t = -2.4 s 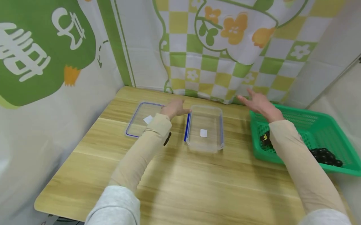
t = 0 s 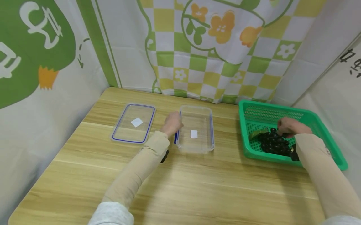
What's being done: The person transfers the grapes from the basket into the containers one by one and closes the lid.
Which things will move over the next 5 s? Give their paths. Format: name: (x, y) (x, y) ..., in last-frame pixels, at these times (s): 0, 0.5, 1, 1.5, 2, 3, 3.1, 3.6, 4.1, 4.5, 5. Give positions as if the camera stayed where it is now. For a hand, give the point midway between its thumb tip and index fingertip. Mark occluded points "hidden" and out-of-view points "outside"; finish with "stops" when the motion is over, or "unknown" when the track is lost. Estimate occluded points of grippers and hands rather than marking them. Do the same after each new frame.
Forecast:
dark grape bunch with green leaf: (274, 142) (277, 138) (279, 133) (275, 128) (270, 125) (263, 120) (262, 120) (256, 116) (247, 114) (240, 113) (232, 113)

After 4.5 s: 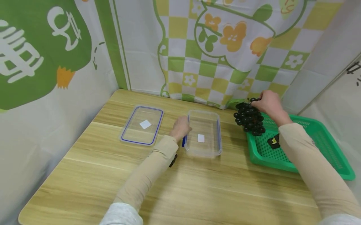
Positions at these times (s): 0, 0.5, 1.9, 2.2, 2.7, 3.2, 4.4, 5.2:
dark grape bunch with green leaf: (249, 118) (241, 118) (217, 120) (214, 121) (209, 123) (205, 124) (203, 125) (203, 127)
right hand: (251, 104) (242, 104) (216, 105) (213, 105) (208, 108) (203, 109) (203, 111) (203, 117)

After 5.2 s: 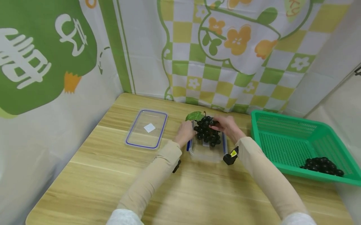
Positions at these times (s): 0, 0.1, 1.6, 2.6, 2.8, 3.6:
right hand: (208, 120) (207, 121) (211, 122) (210, 124) (210, 125) (251, 122)

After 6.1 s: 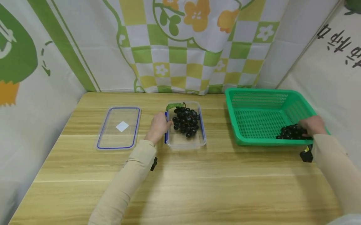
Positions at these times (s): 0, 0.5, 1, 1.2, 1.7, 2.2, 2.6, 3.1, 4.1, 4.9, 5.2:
dark grape bunch without leaf: hidden hidden (293, 129) (293, 126) (290, 117) (289, 110) (281, 105) (267, 100) (240, 99) (208, 112) (196, 119)

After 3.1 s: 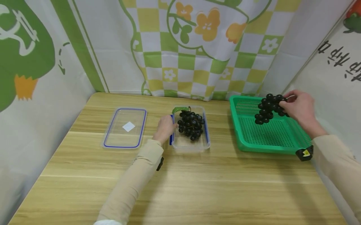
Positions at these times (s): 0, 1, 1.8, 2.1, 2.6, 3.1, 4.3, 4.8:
dark grape bunch without leaf: (271, 107) (246, 104) (216, 115) (204, 121) (195, 130) (191, 132) (189, 133) (188, 134)
right hand: (275, 100) (251, 97) (219, 106) (207, 111) (194, 121) (186, 124) (175, 120) (174, 122)

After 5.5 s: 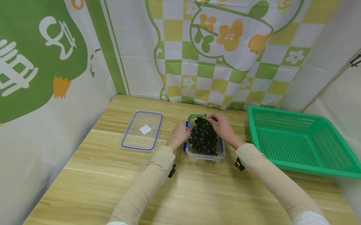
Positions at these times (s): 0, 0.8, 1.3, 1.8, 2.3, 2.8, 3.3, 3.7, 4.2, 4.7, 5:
clear plastic lid with blue rim: (143, 131) (143, 131) (143, 131) (143, 131) (142, 131) (140, 132) (142, 129) (145, 128) (152, 126) (157, 125) (161, 126)
left hand: (185, 132) (185, 132) (172, 129) (120, 136) (121, 129) (119, 129) (120, 128) (122, 127) (129, 124) (134, 123) (138, 122)
right hand: (202, 119) (216, 127) stops

